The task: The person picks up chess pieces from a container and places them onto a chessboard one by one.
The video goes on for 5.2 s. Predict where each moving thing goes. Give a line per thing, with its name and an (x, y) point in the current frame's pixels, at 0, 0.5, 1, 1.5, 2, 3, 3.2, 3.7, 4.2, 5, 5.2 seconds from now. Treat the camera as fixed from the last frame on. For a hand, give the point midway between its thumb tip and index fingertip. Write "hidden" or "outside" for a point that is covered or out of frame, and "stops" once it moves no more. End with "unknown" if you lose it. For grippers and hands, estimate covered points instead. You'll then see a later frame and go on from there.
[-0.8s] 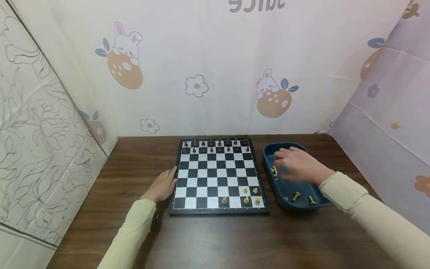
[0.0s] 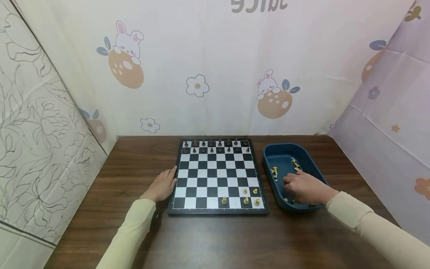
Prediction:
gold chess queen: (294, 200) (295, 200) (294, 194) (293, 189) (290, 180) (269, 174) (260, 175) (238, 180) (215, 196) (213, 201) (214, 201)
right hand: (297, 196) (297, 200) (298, 198) (302, 192) (300, 182) (277, 177) (269, 177) (245, 181) (222, 196) (216, 200) (220, 198)

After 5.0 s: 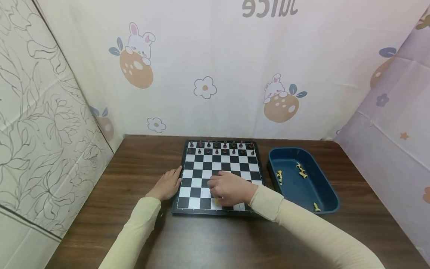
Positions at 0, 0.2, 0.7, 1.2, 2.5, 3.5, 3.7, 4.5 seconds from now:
right hand: (221, 201) (225, 199) (252, 181) (279, 174) (289, 178) (290, 178) (291, 177) (294, 171)

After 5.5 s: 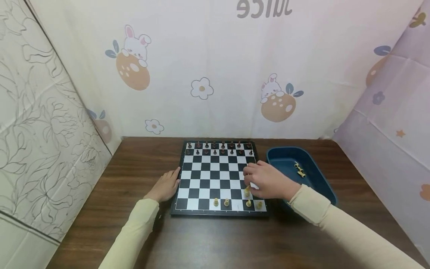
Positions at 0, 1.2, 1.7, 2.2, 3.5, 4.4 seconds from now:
gold chess bishop: (248, 188) (238, 203) stops
right hand: (253, 190) (242, 203) (259, 187) (278, 176) (284, 181) (286, 181)

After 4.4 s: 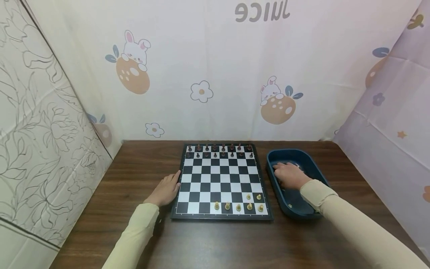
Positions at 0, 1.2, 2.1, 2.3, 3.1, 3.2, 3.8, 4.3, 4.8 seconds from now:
gold chess pawn: hidden (284, 177) (269, 177) (259, 181) (238, 193) (238, 194) stops
right hand: (286, 183) (291, 179) (276, 179) (266, 185) (243, 195) (243, 196) (244, 198) (262, 182) (292, 173)

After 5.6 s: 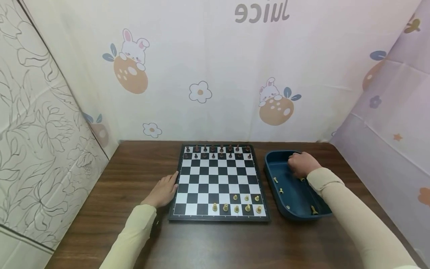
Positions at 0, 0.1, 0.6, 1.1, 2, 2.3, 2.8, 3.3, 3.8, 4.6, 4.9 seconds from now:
gold chess knight: (302, 179) (302, 179) hidden hidden (288, 166) (277, 163) hidden hidden hidden (190, 205) (190, 206)
right hand: (302, 173) (302, 174) (303, 175) (303, 175) (295, 166) (283, 164) (255, 173) (231, 181) (211, 194) (194, 206) (192, 208)

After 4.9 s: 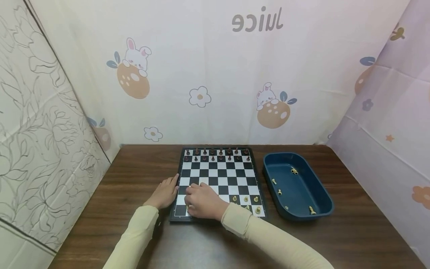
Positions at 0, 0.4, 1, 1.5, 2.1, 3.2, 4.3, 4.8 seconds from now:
gold chess pawn: (274, 182) (274, 182) (274, 182) (274, 182) (274, 182) (275, 179) (258, 174) (235, 183)
right hand: (192, 208) (194, 208) (199, 206) (255, 170) (285, 179) (284, 180) (264, 175) (240, 184)

